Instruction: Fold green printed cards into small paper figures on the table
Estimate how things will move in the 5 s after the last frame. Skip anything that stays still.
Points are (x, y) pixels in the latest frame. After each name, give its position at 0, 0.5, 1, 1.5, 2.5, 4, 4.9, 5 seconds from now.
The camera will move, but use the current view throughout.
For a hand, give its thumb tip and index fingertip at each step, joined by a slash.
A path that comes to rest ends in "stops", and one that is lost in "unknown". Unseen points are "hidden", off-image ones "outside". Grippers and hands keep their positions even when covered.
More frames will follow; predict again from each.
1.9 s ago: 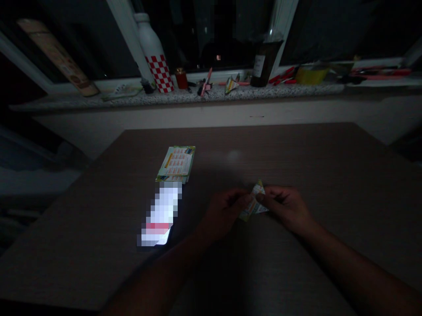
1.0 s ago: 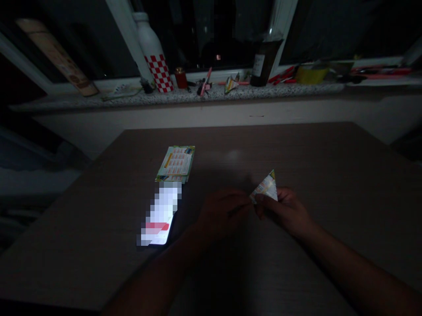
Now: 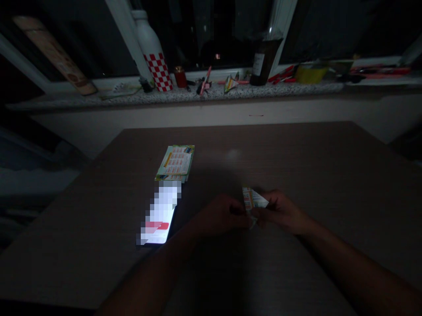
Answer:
folded green printed card: (253, 202) (252, 193) (252, 192) (242, 184) (243, 185) hidden (251, 203) (251, 202)
left hand: (252, 224)/(251, 229) (254, 211)/(251, 217) (254, 208)/(251, 214) (249, 199)/(247, 207) (237, 191)/(236, 178) (246, 204)/(249, 193) stops
right hand: (252, 212)/(259, 222) (255, 210)/(259, 223) (250, 213)/(248, 212) (251, 205)/(252, 212) (257, 195)/(264, 203) (251, 204)/(259, 209) (258, 196)/(256, 192) (255, 197)/(251, 186)

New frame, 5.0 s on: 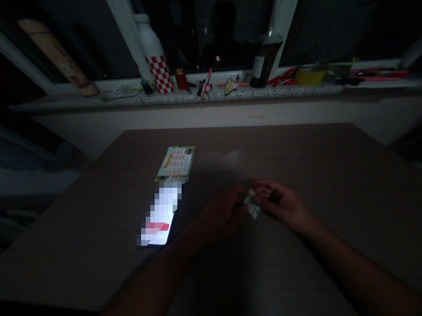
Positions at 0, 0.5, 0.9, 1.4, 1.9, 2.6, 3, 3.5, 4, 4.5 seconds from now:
left hand: (247, 208)/(252, 196) (245, 202)/(247, 202) (245, 204)/(243, 204) (247, 199)/(246, 192) (248, 200)/(248, 206) (243, 196)/(244, 199) (244, 200)/(243, 201) (244, 199)/(244, 202) (245, 203)/(243, 206) (237, 199)/(236, 206)
right hand: (256, 198)/(252, 187) (260, 200)/(257, 186) (255, 205)/(255, 198) (253, 204)/(252, 196) (253, 210)/(251, 202) (251, 202)/(249, 199) (254, 201)/(254, 200) (256, 202)/(255, 199) (256, 197)/(255, 193) (251, 214)/(245, 207)

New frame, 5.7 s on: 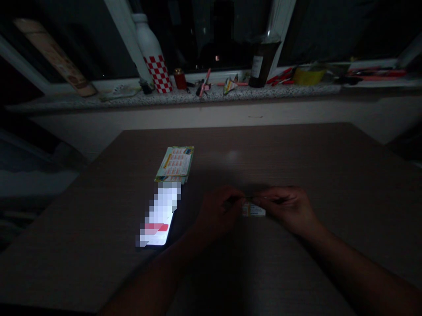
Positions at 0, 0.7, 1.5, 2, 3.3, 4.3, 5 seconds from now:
folded green printed card: (253, 208) (249, 198) (250, 201) (252, 200) (245, 194) (249, 205) (244, 213)
left hand: (243, 201)/(245, 202) (238, 194)/(239, 193) (250, 206)/(246, 211) (250, 206)/(244, 210) (247, 200)/(243, 200) (245, 205)/(243, 208) (245, 201)/(246, 202)
right hand: (254, 202)/(253, 199) (253, 203)/(251, 194) (255, 198)/(257, 199) (256, 194)/(256, 194) (253, 198)/(253, 197) (256, 206)/(254, 207) (249, 212)/(248, 212)

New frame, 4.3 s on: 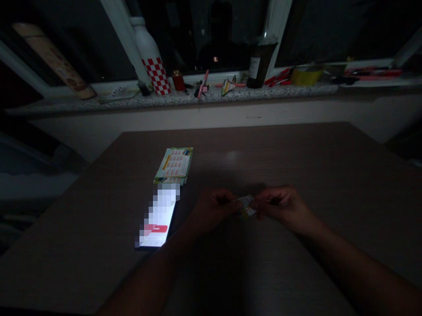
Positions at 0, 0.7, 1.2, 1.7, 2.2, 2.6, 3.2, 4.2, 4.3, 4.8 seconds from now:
folded green printed card: (247, 205) (242, 213) (237, 206) (242, 194) (244, 198) (248, 205) hidden (246, 205) (246, 206) (249, 208)
left hand: (243, 205)/(240, 209) (242, 202)/(244, 203) (236, 193)/(235, 196) (234, 199)/(234, 187) (236, 205)/(240, 204) (244, 212)/(245, 212) (250, 219)/(247, 220) (241, 211)/(243, 210) (242, 212)/(243, 212) (251, 221)/(248, 221)
right hand: (253, 206)/(251, 207) (246, 212)/(245, 212) (246, 211)/(242, 201) (256, 201)/(253, 195) (256, 202)/(253, 200) (254, 214)/(252, 212) (254, 216)/(256, 219) (254, 212)/(251, 211) (253, 214)/(249, 210) (252, 220)/(252, 224)

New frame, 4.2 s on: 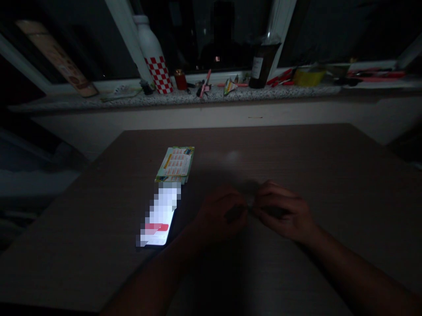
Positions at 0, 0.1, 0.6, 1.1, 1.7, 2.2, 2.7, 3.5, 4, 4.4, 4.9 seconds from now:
folded green printed card: (250, 205) (250, 205) (252, 208) (255, 211) (260, 213) (250, 207) (250, 209) (253, 199) (254, 200) (252, 198) (250, 195)
left hand: (245, 211)/(247, 210) (245, 212)/(246, 211) (254, 221)/(251, 221) (240, 213)/(241, 212) (247, 212)/(252, 208) (245, 210)/(246, 212) (250, 221)/(244, 228) (243, 202)/(241, 205) (246, 211)/(247, 198) (249, 212)/(251, 205) (248, 209)/(246, 208)
right hand: (258, 212)/(255, 211) (257, 214)/(253, 210) (255, 220)/(256, 224) (269, 212)/(271, 215) (254, 202)/(250, 200) (260, 211)/(258, 204) (255, 220)/(257, 225) (263, 208)/(263, 205) (264, 203)/(266, 204) (256, 210)/(254, 208) (255, 211)/(250, 214)

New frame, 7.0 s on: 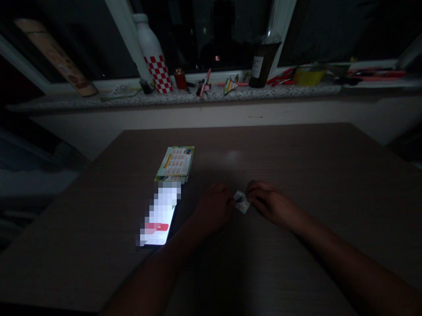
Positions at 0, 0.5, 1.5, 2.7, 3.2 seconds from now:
folded green printed card: (241, 202) (247, 191) (252, 198) stops
left hand: (234, 202)/(233, 204) (237, 191)/(238, 192) (242, 194)/(243, 198) (242, 195)/(232, 201) (240, 195)/(226, 205)
right hand: (250, 201)/(247, 202) (256, 191)/(251, 190) (258, 191)/(259, 193) (258, 191)/(264, 197) (254, 199)/(260, 183)

